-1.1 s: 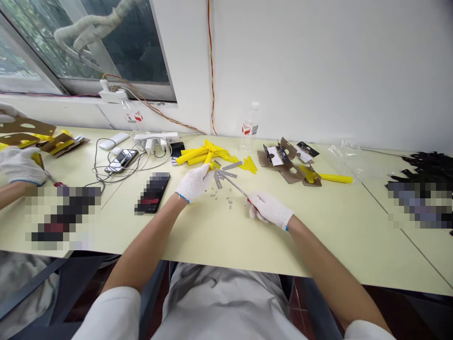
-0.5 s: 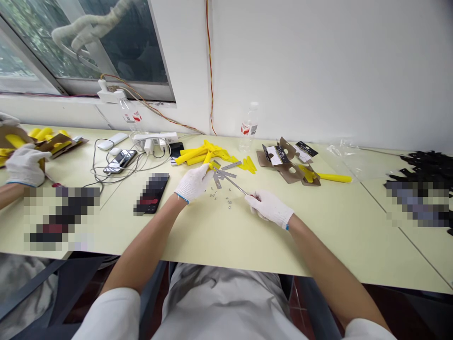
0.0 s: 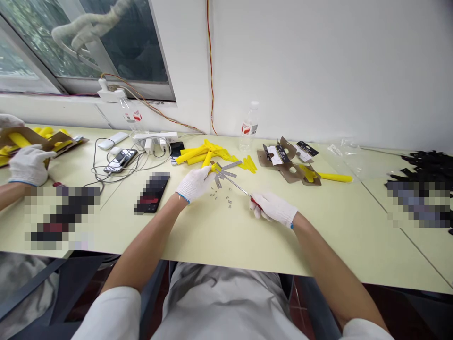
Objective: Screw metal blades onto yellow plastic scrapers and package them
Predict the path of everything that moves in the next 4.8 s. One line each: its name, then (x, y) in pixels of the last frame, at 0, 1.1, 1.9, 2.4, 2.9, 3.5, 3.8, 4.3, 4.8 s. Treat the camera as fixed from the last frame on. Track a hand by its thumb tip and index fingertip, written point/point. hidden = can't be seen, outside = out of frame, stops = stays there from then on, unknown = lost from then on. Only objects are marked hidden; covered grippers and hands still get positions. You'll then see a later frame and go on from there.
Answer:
red-handled screwdriver: (245, 193) (259, 184) (282, 187) (282, 187) (282, 187) (282, 187) (282, 187) (282, 187) (268, 185)
yellow plastic scraper: (204, 177) (204, 187) (211, 180) (211, 178) (214, 175) (214, 176) (214, 176) (205, 183) (198, 180)
left hand: (211, 174)/(209, 179) (216, 173)/(214, 183) (219, 181)/(220, 177) (220, 183)/(221, 180) (214, 180)/(220, 170) (216, 179)/(221, 172) (217, 180)/(220, 176) (216, 171)/(213, 176) (207, 168)/(206, 174)
right hand: (247, 194)/(254, 209) (258, 189)/(268, 195) (236, 181)/(237, 180) (220, 179)/(221, 176) (222, 174)/(226, 181) (214, 179)/(214, 175) (217, 179)/(219, 173) (224, 184)/(227, 177) (267, 190)/(274, 197)

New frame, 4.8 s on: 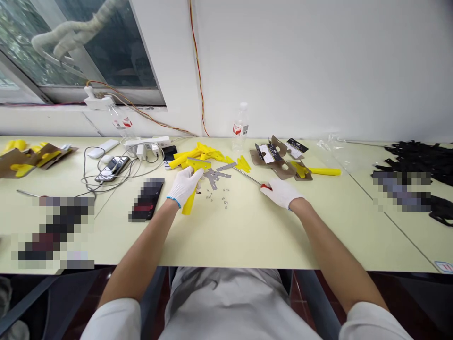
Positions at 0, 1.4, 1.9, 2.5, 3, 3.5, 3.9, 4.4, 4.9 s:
red-handled screwdriver: (260, 184) hidden hidden (243, 193) stops

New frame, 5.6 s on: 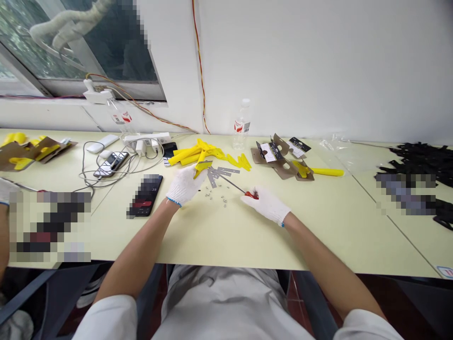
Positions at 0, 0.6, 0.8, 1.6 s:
red-handled screwdriver: (241, 190) (241, 189) (240, 191) (251, 184)
left hand: (206, 169)/(204, 172) (208, 169)/(201, 174) (209, 169)/(202, 175) (206, 168)/(195, 179)
right hand: (241, 196)/(253, 202) (244, 193)/(251, 203) (244, 193)/(249, 203) (253, 183)/(253, 197)

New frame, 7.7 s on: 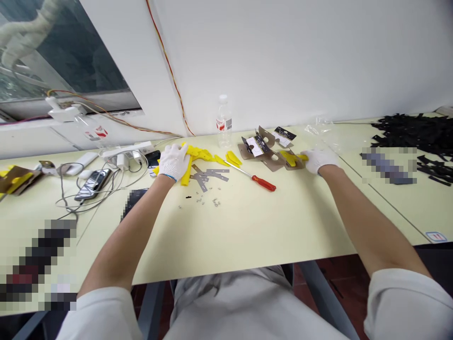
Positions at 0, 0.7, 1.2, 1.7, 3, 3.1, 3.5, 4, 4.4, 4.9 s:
red-handled screwdriver: (251, 177) (251, 177) (251, 177) (251, 177) (251, 177) (251, 177) (251, 177) (253, 174) (231, 181) (223, 192)
yellow plastic scraper: hidden (290, 138) (228, 158) (222, 169) (180, 166) (158, 165) (175, 184) (185, 189) (183, 183) (185, 182)
brown cardboard packaging card: hidden (285, 124) (228, 154) (220, 166) (228, 212) (275, 139) (288, 147) (290, 150) stops
left hand: (188, 155)/(187, 149) (201, 154)/(204, 149) (197, 159)/(197, 153) (210, 172)/(207, 177) (152, 147)/(157, 154) (127, 148)/(136, 150) (162, 155)/(164, 161) (192, 171)/(187, 171) (193, 167)/(192, 167) (192, 172)/(191, 172)

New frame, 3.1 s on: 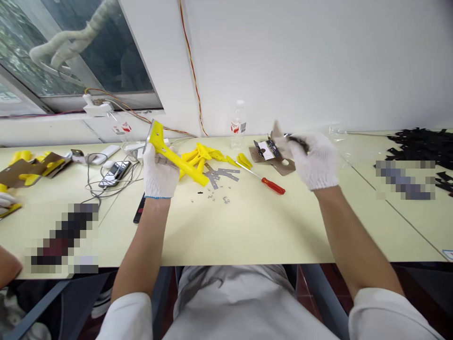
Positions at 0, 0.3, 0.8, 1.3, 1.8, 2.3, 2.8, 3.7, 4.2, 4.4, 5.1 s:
red-handled screwdriver: (261, 178) (261, 178) (263, 176) (243, 180) (234, 190) (239, 189) (240, 192) stops
yellow plastic scraper: (177, 160) (190, 178) (199, 183) (197, 178) stops
brown cardboard packaging card: (289, 143) (300, 151) (302, 155) stops
left hand: (153, 142)/(159, 145) (182, 151)/(182, 156) (207, 167)/(202, 167) (208, 163)/(206, 164) (206, 169)/(205, 169) (204, 173)/(204, 169) (205, 174)/(206, 171) stops
right hand: (288, 142)/(283, 141) (279, 156)/(280, 155) (267, 179)/(270, 183) (243, 184)/(250, 195) (236, 198)/(245, 204) (241, 196)/(247, 203) (240, 196)/(250, 205) (244, 193)/(250, 207) (243, 195)/(251, 205) stops

